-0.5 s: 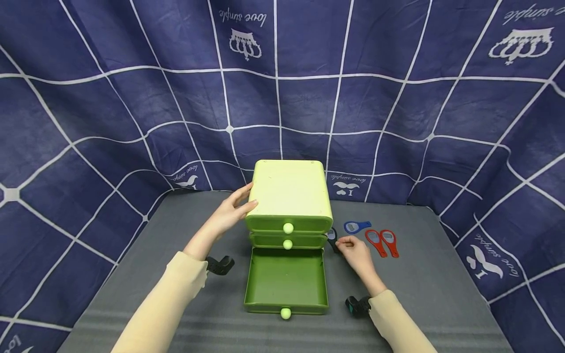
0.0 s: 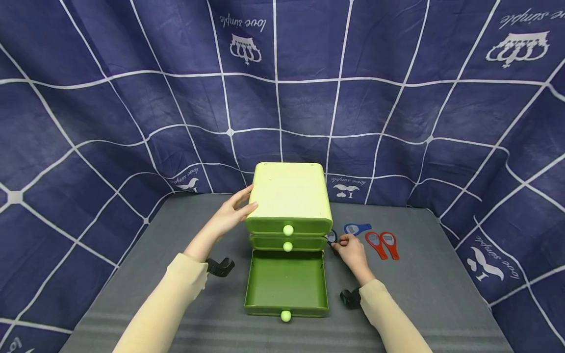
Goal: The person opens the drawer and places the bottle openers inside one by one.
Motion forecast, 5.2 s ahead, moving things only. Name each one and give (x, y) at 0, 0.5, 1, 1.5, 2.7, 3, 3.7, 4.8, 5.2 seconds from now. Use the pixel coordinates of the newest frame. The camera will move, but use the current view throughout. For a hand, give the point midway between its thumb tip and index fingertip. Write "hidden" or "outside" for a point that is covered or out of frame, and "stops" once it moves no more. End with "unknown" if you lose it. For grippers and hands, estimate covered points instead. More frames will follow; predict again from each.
black bottle opener: (334, 238) (333, 239) (333, 241) (336, 247) (286, 281) (279, 290) stops
right hand: (336, 244) (334, 248) (335, 252) (343, 262) (294, 292) (287, 301) (289, 299) (346, 254) (373, 254)

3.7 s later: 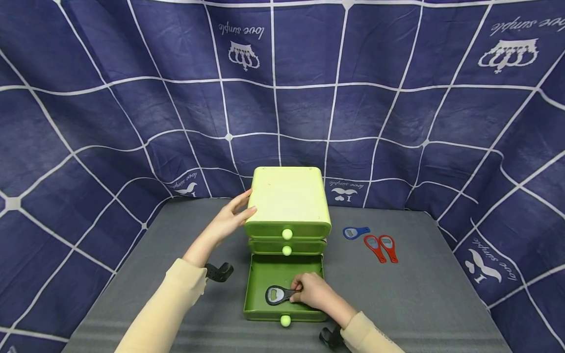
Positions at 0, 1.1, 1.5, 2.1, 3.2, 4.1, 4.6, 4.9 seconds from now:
red bottle opener: (374, 246) (374, 246) (374, 246) (373, 245) (355, 250) (313, 275) (285, 279) (281, 281)
right hand: (288, 303) (345, 257) (372, 257) (380, 257) (364, 265) (322, 288) (293, 291) (288, 292)

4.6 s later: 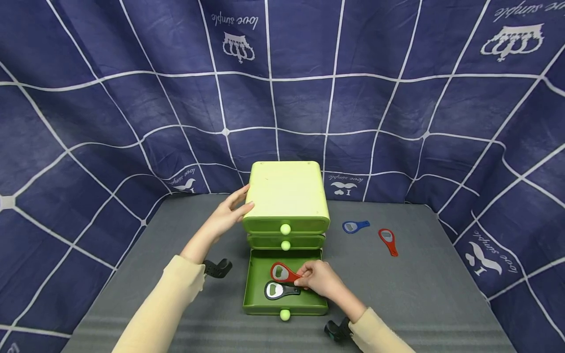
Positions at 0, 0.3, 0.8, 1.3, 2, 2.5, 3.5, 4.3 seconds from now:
red bottle opener: (388, 240) (388, 240) (388, 240) (388, 240) (386, 236) (388, 239) (367, 244) (331, 264)
right hand: (293, 287) (287, 287) (290, 282) (331, 258) (390, 240) (395, 248) (372, 259) (336, 279)

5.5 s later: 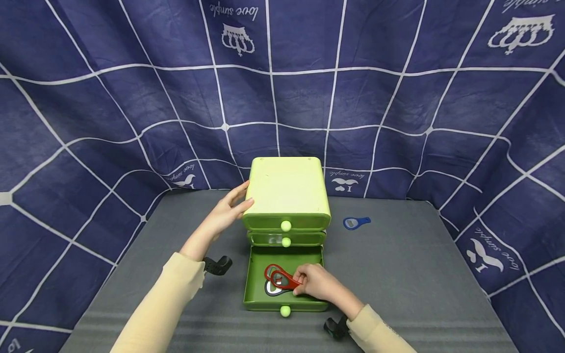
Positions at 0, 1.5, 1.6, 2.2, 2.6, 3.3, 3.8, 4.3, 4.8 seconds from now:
blue bottle opener: (356, 223) (356, 223) (356, 223) (356, 223) (356, 223) (362, 221) (354, 225) (358, 235) (359, 247)
right hand: (290, 295) (345, 240) (345, 240) (353, 234) (348, 232) (343, 228) (348, 228) (356, 237) (358, 241)

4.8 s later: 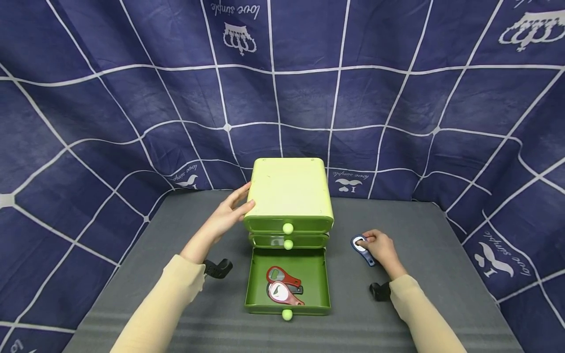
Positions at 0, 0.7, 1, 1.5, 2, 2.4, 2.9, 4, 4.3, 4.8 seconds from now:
blue bottle opener: (363, 249) (338, 267) (322, 278) (299, 285) (293, 281) (292, 292) stops
right hand: (362, 243) (333, 259) (316, 270) (290, 278) (283, 276) (287, 282) (279, 293) (283, 334) (279, 336) (277, 326)

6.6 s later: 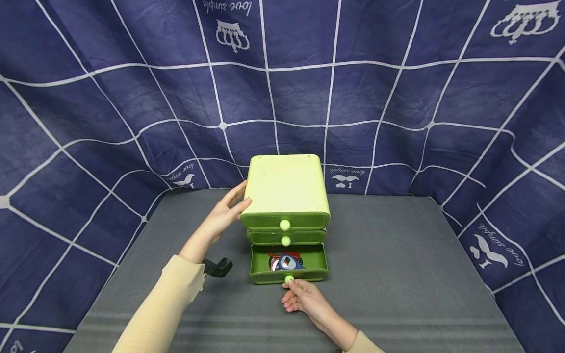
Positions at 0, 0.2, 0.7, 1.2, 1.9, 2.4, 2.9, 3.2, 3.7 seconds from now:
green plastic drawer with round knob: (289, 267) (288, 264) (287, 257) (287, 254) stops
right hand: (280, 288) (280, 283) (280, 270) (280, 264) (279, 261) (278, 260) (279, 261) (283, 264) (308, 255)

